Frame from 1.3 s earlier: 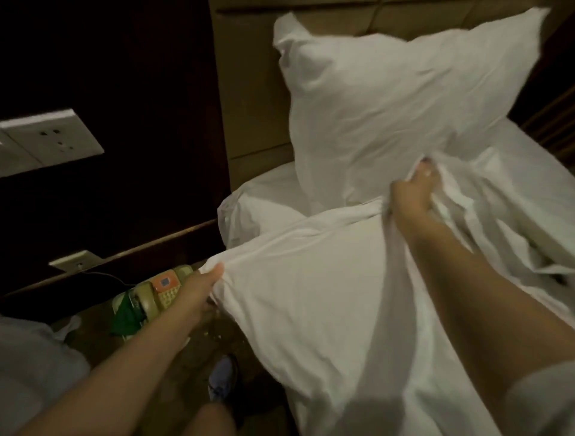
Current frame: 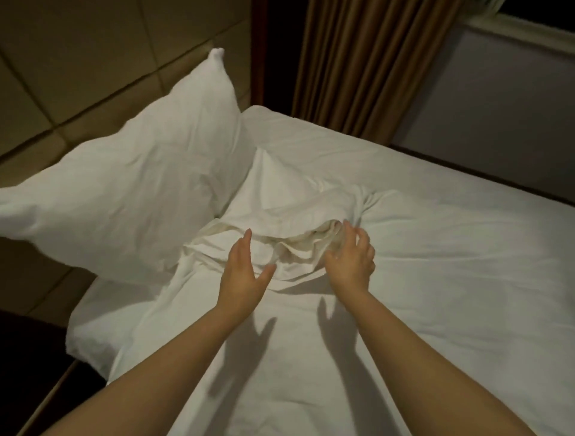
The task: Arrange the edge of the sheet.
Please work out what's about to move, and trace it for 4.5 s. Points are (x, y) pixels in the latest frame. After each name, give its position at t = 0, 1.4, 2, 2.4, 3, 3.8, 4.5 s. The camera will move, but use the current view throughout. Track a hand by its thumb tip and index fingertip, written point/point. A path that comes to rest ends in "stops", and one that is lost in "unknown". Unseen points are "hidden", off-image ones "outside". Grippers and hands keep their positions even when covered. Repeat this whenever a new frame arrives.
folded white duvet: (386, 306) (306, 218) (310, 235) (326, 236) (372, 270) (332, 237) (367, 270)
left hand: (274, 260)/(247, 227) (271, 153)/(252, 149) (273, 159)/(256, 153) (295, 148)/(283, 141) (325, 150)/(301, 125) (266, 135)/(262, 139) (282, 176)/(276, 168)
right hand: (330, 250)/(345, 221) (264, 150)/(277, 143) (266, 159)/(274, 163) (289, 144)/(294, 136) (318, 140)/(319, 138) (273, 146)/(279, 137) (287, 165)/(293, 158)

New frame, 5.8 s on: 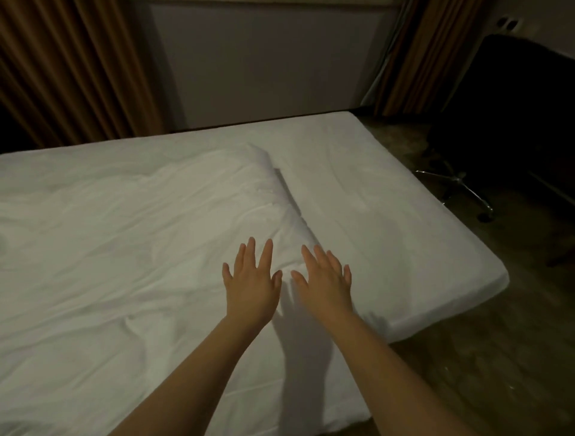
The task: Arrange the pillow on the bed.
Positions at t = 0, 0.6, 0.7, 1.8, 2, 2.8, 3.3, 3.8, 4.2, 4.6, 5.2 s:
folded white duvet: (153, 297) (153, 297) (153, 297) (169, 273) (175, 276) (164, 265) (168, 266) (198, 274) (199, 263) (201, 265) (203, 279)
left hand: (280, 265)/(266, 234) (312, 178)/(295, 161) (309, 171)/(291, 154) (248, 172)/(240, 172) (248, 176)/(241, 171) (257, 151)/(251, 167) (254, 146)/(249, 163) (240, 142)/(235, 151) (241, 139)/(237, 152) (234, 149)/(228, 158) (237, 165)/(229, 173)
right hand: (291, 268)/(304, 241) (321, 176)/(319, 166) (314, 167)/(311, 157) (242, 172)/(240, 165) (242, 176)/(243, 170) (268, 167)/(256, 150) (270, 166)/(266, 165) (259, 145)/(265, 148) (252, 154)/(254, 156) (253, 145)/(254, 152) (262, 155)/(270, 165)

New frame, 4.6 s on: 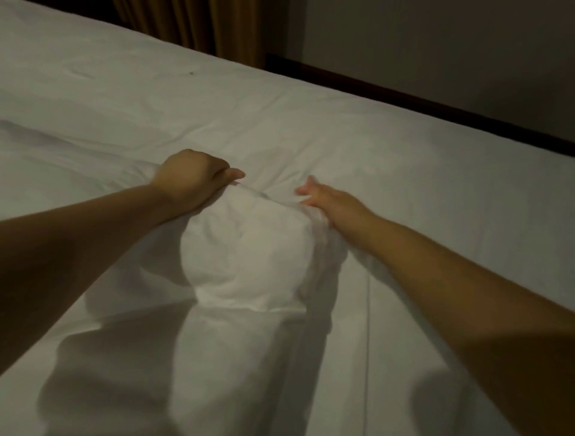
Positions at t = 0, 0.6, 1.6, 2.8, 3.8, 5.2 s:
folded white duvet: (144, 297) (130, 318) (75, 300) outside hidden hidden
left hand: (242, 168)/(215, 183) (233, 208)/(222, 207) (207, 257)/(200, 226) unknown
right hand: (296, 187)/(290, 203) (310, 221)/(317, 251) (231, 273)/(240, 238) outside unknown

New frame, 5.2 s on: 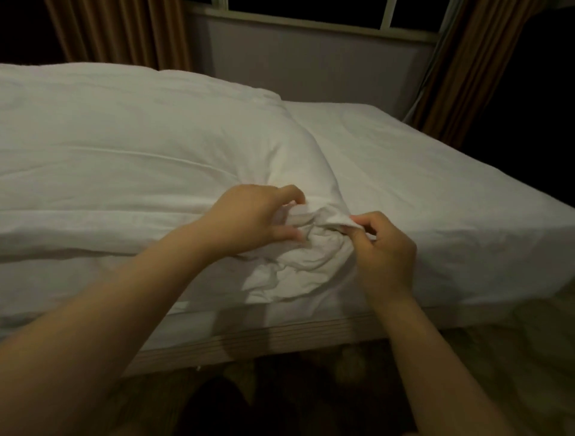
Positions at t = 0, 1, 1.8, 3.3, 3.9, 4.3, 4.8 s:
folded white duvet: (153, 162) (122, 160) (115, 155) (159, 170) (153, 187) (164, 188) (107, 207)
left hand: (312, 229)/(305, 197) (315, 175)/(333, 176) (314, 184)/(328, 173) (297, 212)/(310, 201) (280, 273)/(282, 268) (298, 273)/(298, 259) (270, 294)/(279, 268)
right hand: (346, 222)/(345, 225) (326, 217)/(338, 222) (305, 252)/(303, 209) (340, 239)/(336, 243) (339, 247)/(357, 245) (357, 250)/(366, 245) (278, 290)/(282, 253)

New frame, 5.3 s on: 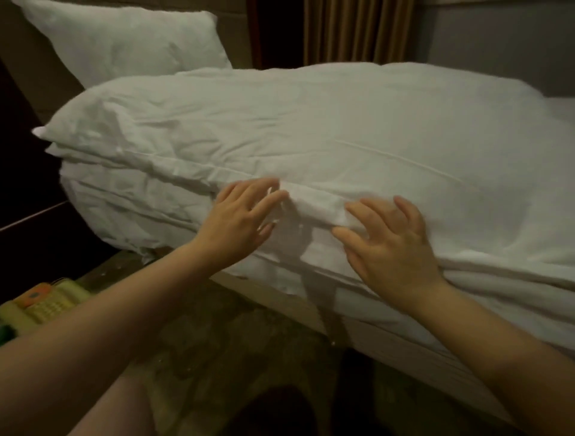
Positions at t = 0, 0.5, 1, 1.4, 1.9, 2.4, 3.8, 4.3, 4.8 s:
folded white duvet: (296, 157) (261, 130) (249, 136) (254, 140) (238, 130) (238, 135) (248, 153) (231, 146) (235, 144)
left hand: (272, 219)/(281, 190) (248, 162)/(263, 165) (226, 178)/(248, 181) (251, 139)/(262, 133) (229, 148)/(248, 151) (216, 186)/(226, 185) (219, 219)/(230, 208) (210, 189)/(219, 188) (204, 182)/(215, 179)
right hand: (352, 236)/(343, 229) (293, 198)/(296, 179) (294, 192)/(298, 184) (287, 214)/(283, 195) (264, 186)/(262, 189) (262, 187)/(266, 188) (270, 272)/(269, 250) (250, 179)/(264, 191) (260, 188)/(272, 193)

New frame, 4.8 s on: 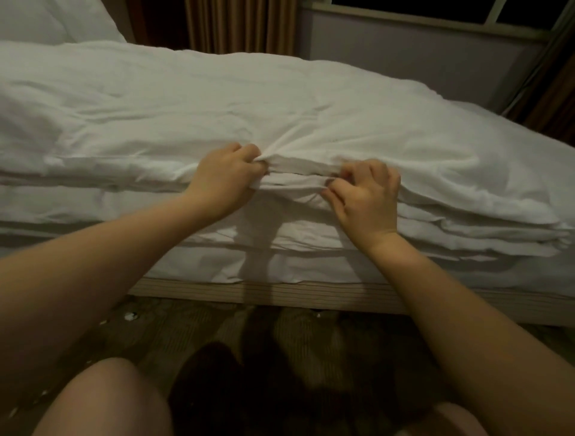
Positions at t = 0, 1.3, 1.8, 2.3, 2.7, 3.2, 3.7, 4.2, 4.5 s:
folded white duvet: (270, 139) (113, 135) (139, 118) (143, 135) (138, 138) (175, 149) (249, 157) (246, 166) (249, 160)
left hand: (252, 184)/(251, 179) (9, 198)/(11, 165) (42, 167)/(59, 153) (14, 176)/(34, 171) (14, 202)/(31, 198) (188, 246)/(188, 187) (263, 256)/(280, 197) (253, 257)/(276, 201) (247, 216)/(266, 204)
right hand: (325, 183)/(335, 186) (96, 174)/(73, 152) (89, 141)/(96, 145) (121, 194)/(117, 186) (122, 216)/(119, 214) (211, 246)/(209, 216) (253, 273)/(258, 261) (255, 244)/(246, 235) (258, 233)/(261, 218)

